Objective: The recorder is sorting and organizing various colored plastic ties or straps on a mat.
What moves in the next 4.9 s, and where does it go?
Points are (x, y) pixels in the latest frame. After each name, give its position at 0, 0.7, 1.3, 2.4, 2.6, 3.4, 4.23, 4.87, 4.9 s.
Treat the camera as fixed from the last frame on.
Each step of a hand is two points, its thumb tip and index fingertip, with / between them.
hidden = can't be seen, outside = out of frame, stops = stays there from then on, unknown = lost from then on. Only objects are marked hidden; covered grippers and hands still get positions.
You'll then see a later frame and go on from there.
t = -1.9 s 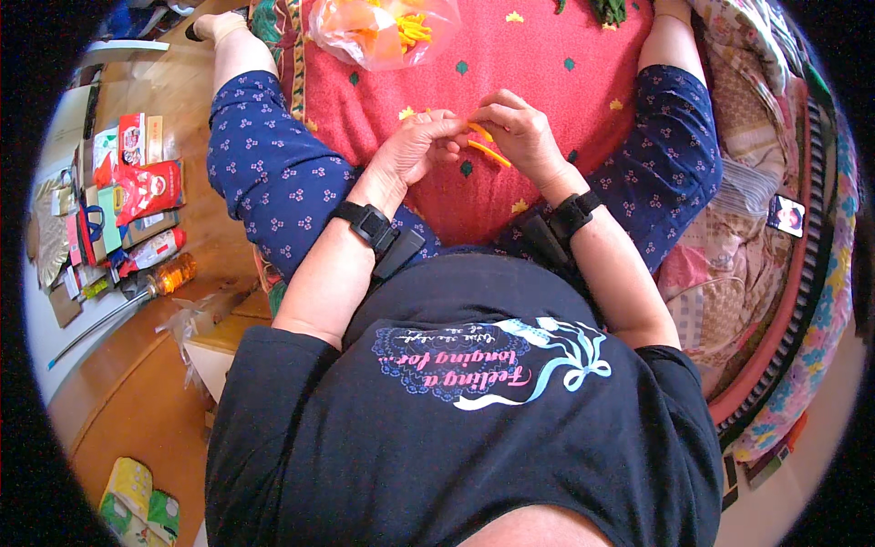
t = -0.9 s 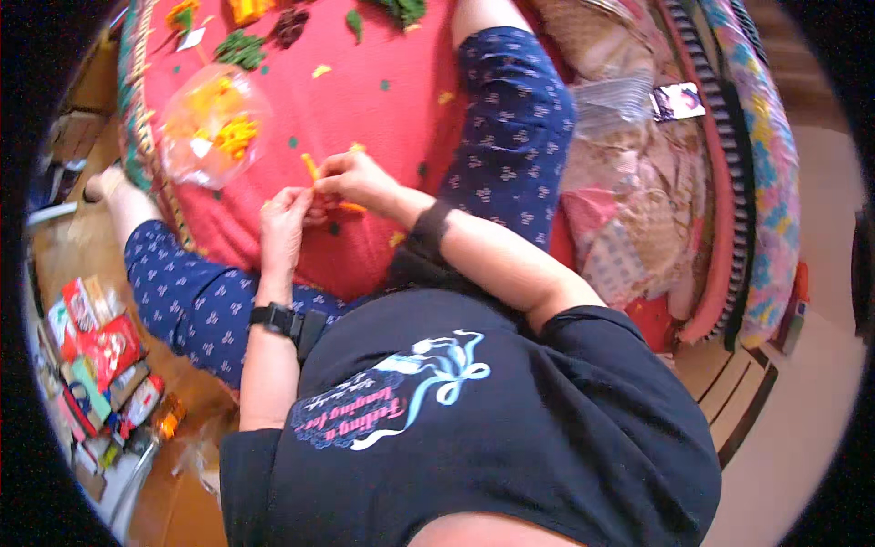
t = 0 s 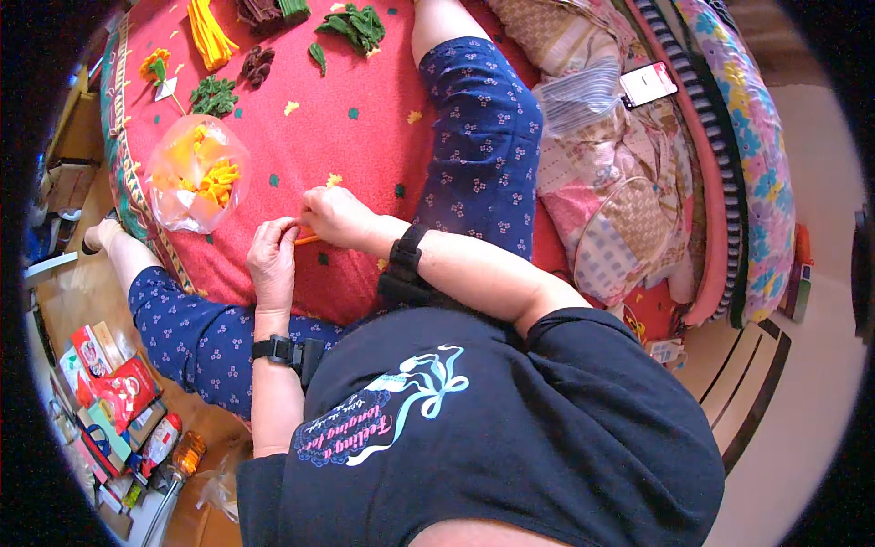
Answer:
left hand: (293, 230)/(292, 224) (305, 228)/(308, 234) (300, 227)/(299, 216) (287, 226)/(287, 222) (281, 225)/(281, 219) (295, 229)/(296, 224) (295, 229)/(299, 228) stops

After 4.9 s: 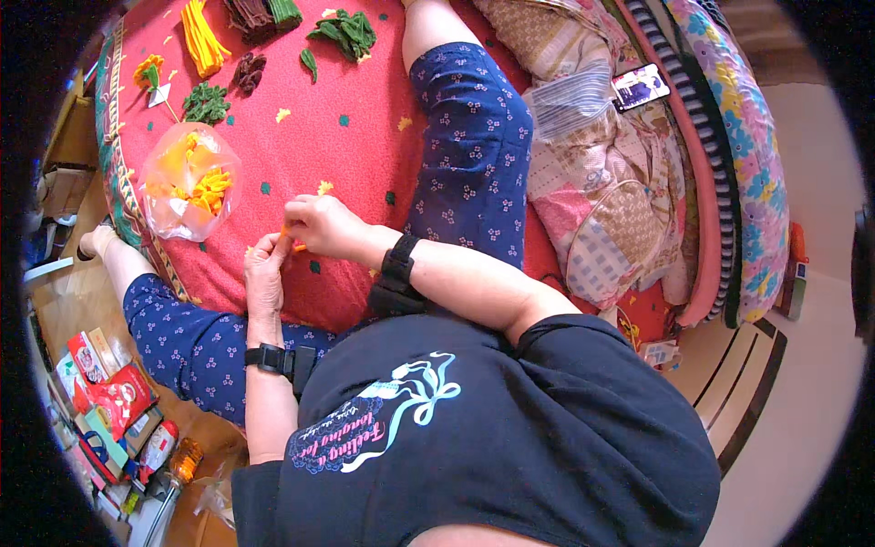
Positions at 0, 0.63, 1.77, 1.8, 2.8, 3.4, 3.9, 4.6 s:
orange pipe cleaner: (286, 231) (273, 242) (281, 246) (282, 245) (280, 248) (275, 247) (295, 247) (275, 246)
left hand: (285, 235)/(292, 238) (286, 242)/(295, 246) (293, 250)/(296, 257) (291, 249)/(295, 255) (289, 255)/(291, 251) (269, 245)/(279, 254) (300, 251)/(299, 257) (278, 246)/(281, 250)
right hand: (290, 231)/(292, 224) (301, 249)/(293, 245) (296, 246)/(296, 245) (293, 244)/(294, 244) (292, 249)/(290, 248) (291, 248)/(288, 241) (301, 245)/(309, 251) (295, 247)/(291, 239)

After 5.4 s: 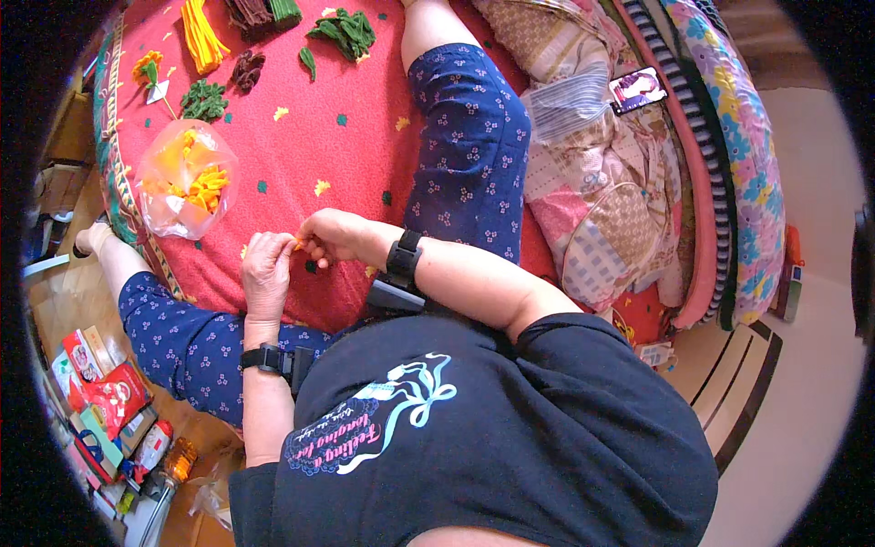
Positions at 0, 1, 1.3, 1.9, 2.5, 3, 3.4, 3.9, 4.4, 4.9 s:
orange pipe cleaner: (298, 245) (291, 220) (283, 211) hidden hidden hidden hidden hidden hidden hidden
orange pipe cleaner: (316, 243) (316, 243) (316, 243) (316, 243) (298, 224) (266, 255) (275, 234) (258, 252) (245, 366) (263, 401)
left hand: (292, 243)/(290, 243) (280, 228)/(291, 233) (266, 223)/(279, 215) (232, 227)/(235, 216) (270, 226)/(268, 217) (247, 245)/(248, 241) (235, 248)/(237, 247) (232, 256)/(236, 249) (184, 320)/(181, 283) (224, 376)/(233, 345)
right hand: (294, 234)/(299, 245) (303, 211)/(308, 217) (297, 198)/(299, 204) (275, 188)/(271, 182) (298, 225)/(304, 222) (290, 256)/(294, 248) (299, 227)/(301, 221) (267, 227)/(266, 227) (213, 317)/(201, 307) (244, 363)/(252, 353)

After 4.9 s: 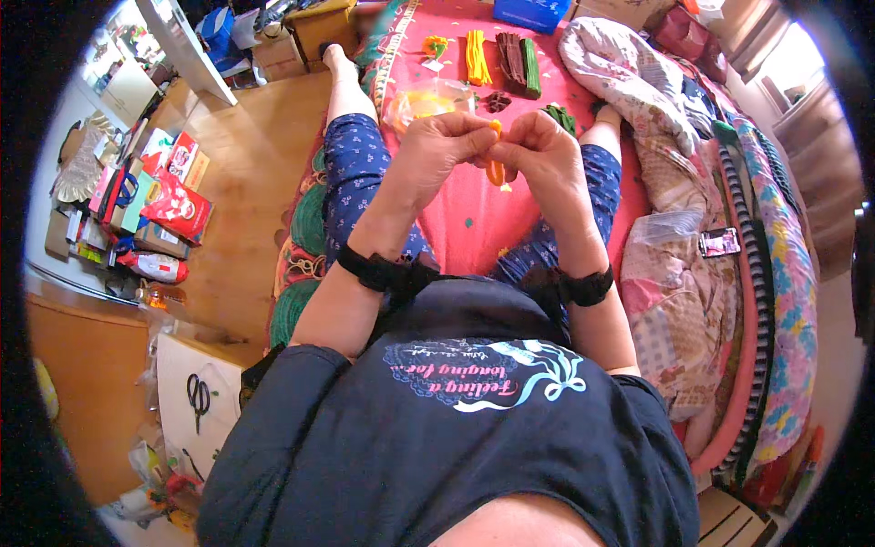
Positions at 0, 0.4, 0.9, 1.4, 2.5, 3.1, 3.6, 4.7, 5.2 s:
orange pipe cleaner: (496, 156) (483, 178) (502, 133) (496, 122) (498, 124) (485, 125) (495, 126) (511, 134) (501, 131)
left hand: (491, 133)/(499, 137) (505, 157)/(500, 173) (472, 131)/(487, 147) (460, 123)/(472, 125) (466, 133)/(472, 135) (454, 118)/(468, 117) (465, 133)/(475, 125) (493, 139)/(492, 140) (486, 128)/(491, 134)
right hand: (493, 147)/(508, 143) (504, 159)/(501, 154) (533, 124)/(530, 120) (528, 114)/(524, 114) (534, 125)/(529, 121) (524, 127)/(518, 124) (526, 130)/(524, 122) (523, 134)/(524, 127) (527, 149)/(518, 144)

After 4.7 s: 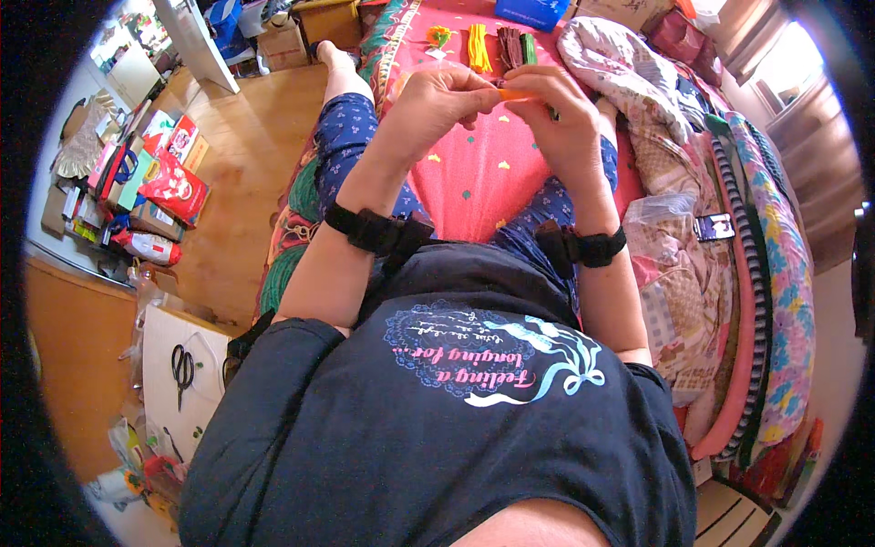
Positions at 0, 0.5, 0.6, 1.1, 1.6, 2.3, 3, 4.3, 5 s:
orange pipe cleaner: (513, 94) (504, 95) (490, 96) (482, 92) (499, 104) (507, 153) (492, 148) (489, 115) (503, 122)
left hand: (496, 92)/(495, 97) (489, 87)/(493, 95) (477, 89)/(475, 89) (468, 84)/(466, 88) (489, 97)/(490, 105) (488, 137)/(477, 147) (479, 127)/(468, 142) (482, 107)/(478, 120) (479, 109)/(481, 120)
right hand: (524, 89)/(525, 82) (528, 105)/(519, 100) (517, 109)/(510, 102) (513, 110)/(507, 105) (515, 115)/(510, 105) (495, 145)/(490, 143) (494, 142)/(490, 136) (500, 117)/(504, 110) (496, 121)/(490, 115)

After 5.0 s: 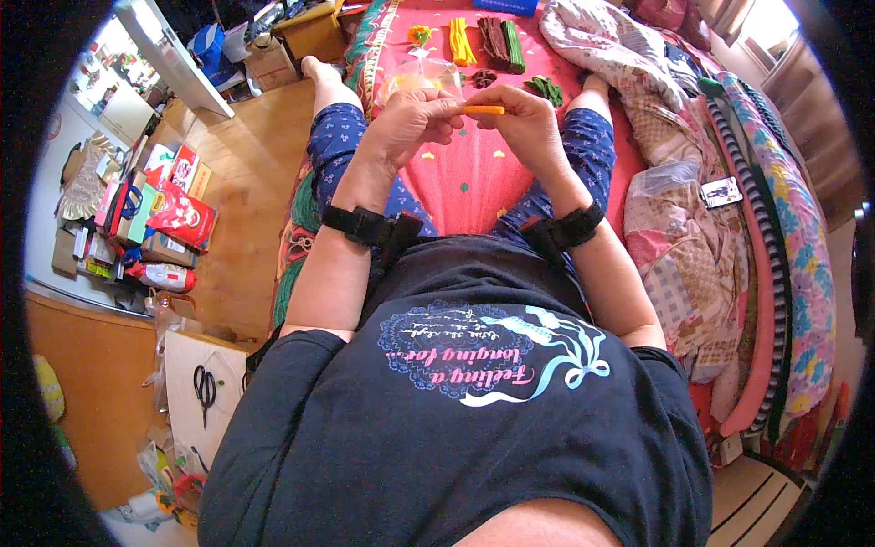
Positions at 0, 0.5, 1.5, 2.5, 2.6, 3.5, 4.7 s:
orange pipe cleaner: (483, 109) (486, 87) (468, 89) (467, 95) (467, 95) (498, 96) (488, 123)
left hand: (456, 101)/(461, 111) (468, 98)/(469, 107) (449, 96)/(453, 99) (436, 98)/(441, 107) (436, 99)/(440, 107) (465, 95)/(471, 107) (463, 105)/(471, 115)
right hand: (475, 109)/(469, 105) (476, 102)/(476, 105) (461, 100)/(460, 103) (473, 100)/(476, 99) (473, 100)/(477, 100) (491, 97)/(488, 103) (488, 109)/(488, 106)

